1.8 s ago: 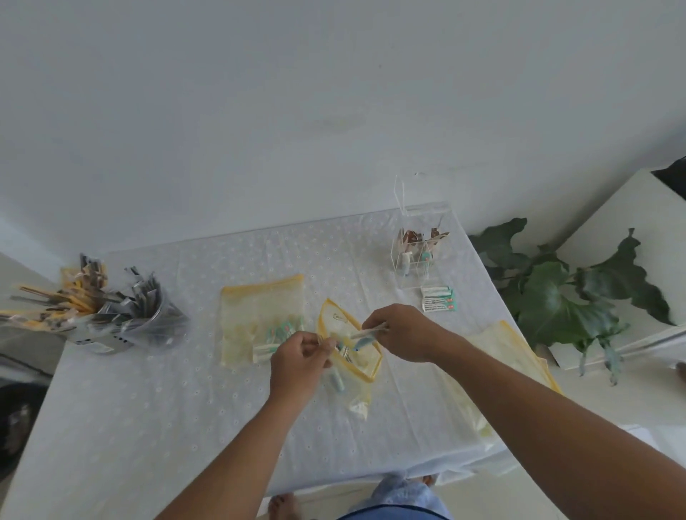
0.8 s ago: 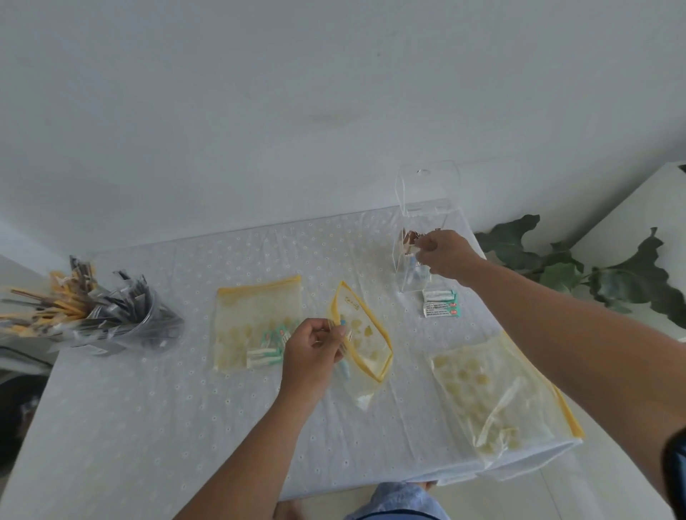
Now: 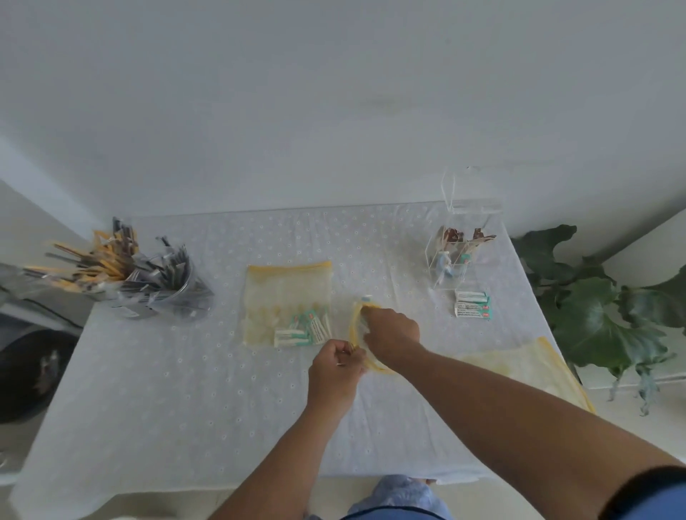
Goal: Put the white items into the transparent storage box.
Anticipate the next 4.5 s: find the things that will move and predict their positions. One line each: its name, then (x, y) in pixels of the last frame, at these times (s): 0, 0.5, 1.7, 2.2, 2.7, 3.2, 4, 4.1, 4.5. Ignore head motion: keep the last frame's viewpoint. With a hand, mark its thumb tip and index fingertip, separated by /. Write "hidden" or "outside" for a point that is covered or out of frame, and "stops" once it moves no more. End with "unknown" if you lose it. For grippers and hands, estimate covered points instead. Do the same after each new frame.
yellow-zip plastic bag: (366, 335) (360, 336) (382, 338) (381, 339) (380, 336) (365, 329) (371, 336) (373, 331) (379, 339)
bunch of white sachets: hidden (367, 343) (464, 262) (462, 254) hidden hidden hidden hidden hidden
bunch of white sachets: hidden hidden hidden hidden hidden hidden (372, 330) (375, 342) (437, 285)
left hand: (361, 349)/(355, 354) (350, 353)/(345, 359) (361, 350)/(358, 354) (360, 349)/(356, 354) (362, 349)/(358, 353) (360, 353)/(358, 357) (353, 357)/(351, 361) (351, 356)/(349, 360) (349, 363)/(348, 366)
right hand: (371, 329)/(368, 323) (372, 347)/(364, 337) (482, 259)/(473, 267) (475, 240)/(475, 256) (394, 293)/(391, 299) (370, 332)/(371, 332) (374, 341)/(378, 339) (383, 347)/(384, 345) (444, 288)/(440, 286)

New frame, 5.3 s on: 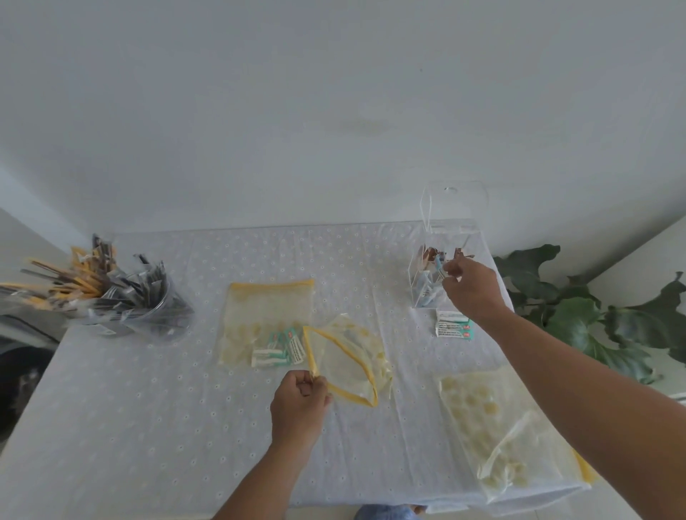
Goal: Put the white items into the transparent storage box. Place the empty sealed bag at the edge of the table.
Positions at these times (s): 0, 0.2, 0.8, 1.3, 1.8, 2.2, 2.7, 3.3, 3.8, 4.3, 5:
yellow-zip plastic bag: (349, 359) (350, 358) (348, 356) (345, 358) (344, 355) (344, 355) (341, 354) (358, 362) (358, 360) (369, 360) (412, 387)
white sachet: hidden hidden hidden hidden (345, 349) (348, 345) (342, 357) (458, 259) hidden hidden hidden
left hand: (320, 379)/(319, 383) (324, 375)/(322, 378) (323, 366)/(319, 370) (320, 368)/(317, 371) (323, 364)/(317, 368) (332, 364)/(331, 365) (325, 379)/(325, 377) (332, 388)/(332, 387) (334, 376)/(331, 375) (353, 365)/(349, 365) (413, 434)/(393, 380)
right hand: (452, 278)/(447, 268) (455, 269)/(450, 279) (442, 270)/(433, 271) (439, 291)/(431, 286) (402, 284)/(395, 280) (353, 344)/(352, 340) (344, 360)/(350, 366) (464, 259)/(455, 262) (437, 270)/(441, 288) (357, 406)/(384, 357) (438, 418)/(438, 410)

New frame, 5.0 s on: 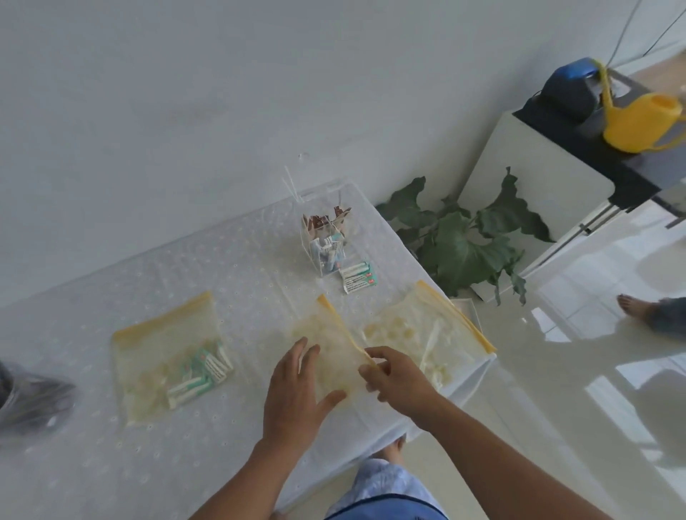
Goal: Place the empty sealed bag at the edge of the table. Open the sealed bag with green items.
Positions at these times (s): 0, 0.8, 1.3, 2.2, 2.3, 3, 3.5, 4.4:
yellow-zip plastic bag: (330, 348) (368, 356) (364, 359) (395, 352) (395, 352) (395, 352) (410, 330) (393, 326)
yellow-zip plastic bag: (431, 335) (431, 335) (431, 335) (431, 335) (431, 335) (458, 328) (443, 306) (430, 306)
left hand: (347, 388)/(316, 350) (370, 401)/(346, 347) (371, 396)/(347, 354) (179, 413)/(165, 399) (175, 413)/(160, 399) (324, 404)/(312, 379) (388, 382)/(386, 364) (157, 396)/(141, 392)
right hand: (363, 363)/(361, 357) (407, 371)/(396, 353) (378, 348)/(381, 310) (323, 357)/(325, 344) (330, 348)/(331, 335) (490, 348)/(513, 342) (462, 340)/(472, 341) (262, 356)/(260, 351)

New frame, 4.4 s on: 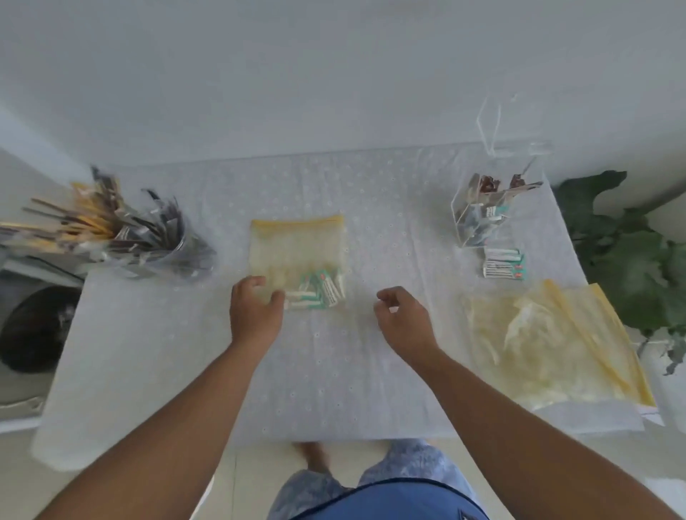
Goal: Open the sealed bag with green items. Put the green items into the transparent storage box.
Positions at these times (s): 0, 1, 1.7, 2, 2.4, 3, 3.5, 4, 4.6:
yellow-zip plastic bag: (298, 263) (342, 270) (410, 304) (415, 319) (408, 315) (384, 311) (400, 317) (391, 318) (401, 318)
left hand: (279, 294)/(266, 284) (354, 331)/(338, 357) (419, 323)/(395, 259) (413, 322)/(392, 283) (378, 341)/(366, 303) (370, 352)/(365, 333) (377, 351)/(363, 350) (375, 362)/(365, 359) (376, 358)/(369, 356)
right hand: (380, 303)/(379, 296) (407, 245)/(408, 258) (400, 299)/(414, 292) (415, 298)/(424, 303) (433, 273)/(437, 278) (358, 347)/(353, 344) (399, 313)/(403, 317) (408, 338)/(394, 338) (430, 315)/(425, 308)

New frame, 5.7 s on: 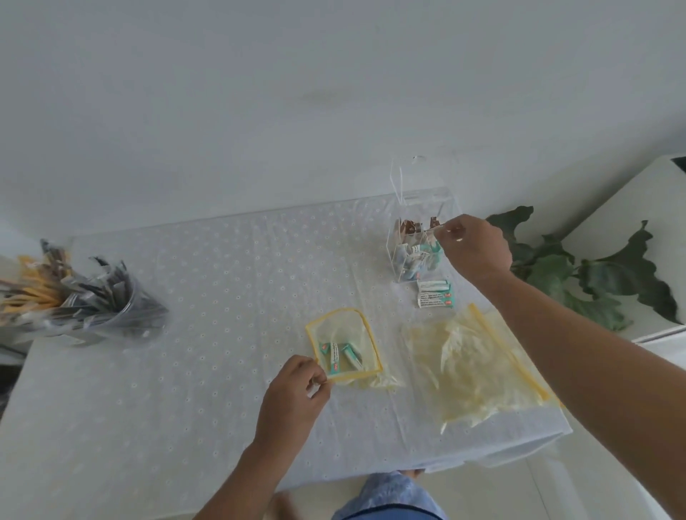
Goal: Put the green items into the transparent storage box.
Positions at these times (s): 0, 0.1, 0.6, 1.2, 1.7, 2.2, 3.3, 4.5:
yellow-zip plastic bag: (348, 348) (348, 349) (352, 346) (345, 350) (349, 358) (351, 356) (348, 357) (356, 362)
bunch of green-tipped sachets: (431, 240) (431, 242) (430, 254) (430, 254) (430, 254) (430, 254) hidden hidden
bunch of green-tipped sachets: hidden hidden hidden (340, 376) (384, 373) (398, 373) (434, 243) hidden
left hand: (328, 387)/(321, 387) (330, 386)/(320, 387) (339, 397)/(332, 396) (331, 401)/(325, 403) (327, 393)/(324, 393) (334, 393)/(329, 392) (333, 396)/(327, 396) (342, 408)/(339, 409)
right hand: (440, 227)/(445, 228) (421, 243)/(421, 248) (349, 360)/(348, 353) (340, 384)/(341, 380) (388, 378)/(382, 369) (403, 384)/(401, 380) (446, 219)/(449, 223) (358, 371)/(363, 379)

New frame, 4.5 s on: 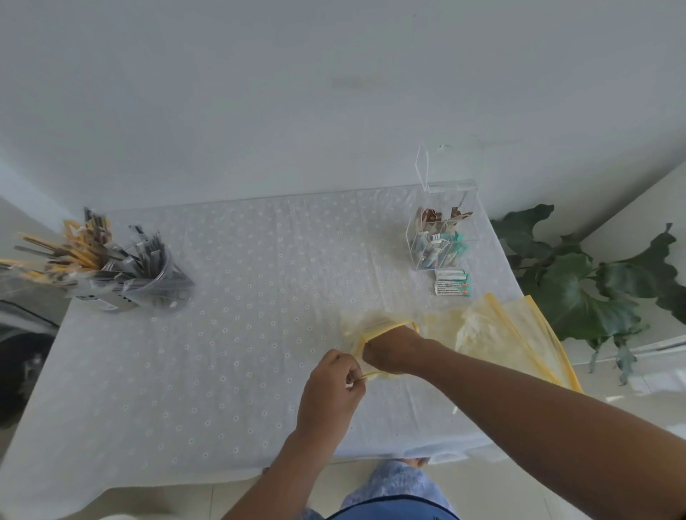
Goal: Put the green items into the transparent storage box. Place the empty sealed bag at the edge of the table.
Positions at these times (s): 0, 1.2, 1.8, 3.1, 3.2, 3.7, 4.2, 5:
yellow-zip plastic bag: (375, 340) (369, 339) (366, 337) (370, 342) (371, 341) (387, 326) (409, 331) (441, 361)
bunch of green-tipped sachets: hidden (471, 239) (459, 234) (455, 234) (457, 236) (461, 242) stops
left hand: (360, 383)/(358, 382) (351, 367)/(347, 364) (350, 372)/(346, 366) (354, 378)/(351, 372) (356, 378)/(353, 372) (367, 353)/(361, 348) (400, 352)/(390, 302) (420, 395)/(408, 329)
right hand: (376, 349)/(381, 356) (475, 237)/(481, 240) (466, 235)/(467, 235) (466, 222)/(466, 222) (468, 231)/(466, 230) (441, 268)/(444, 259) (421, 346)/(426, 350) (505, 368)/(503, 369)

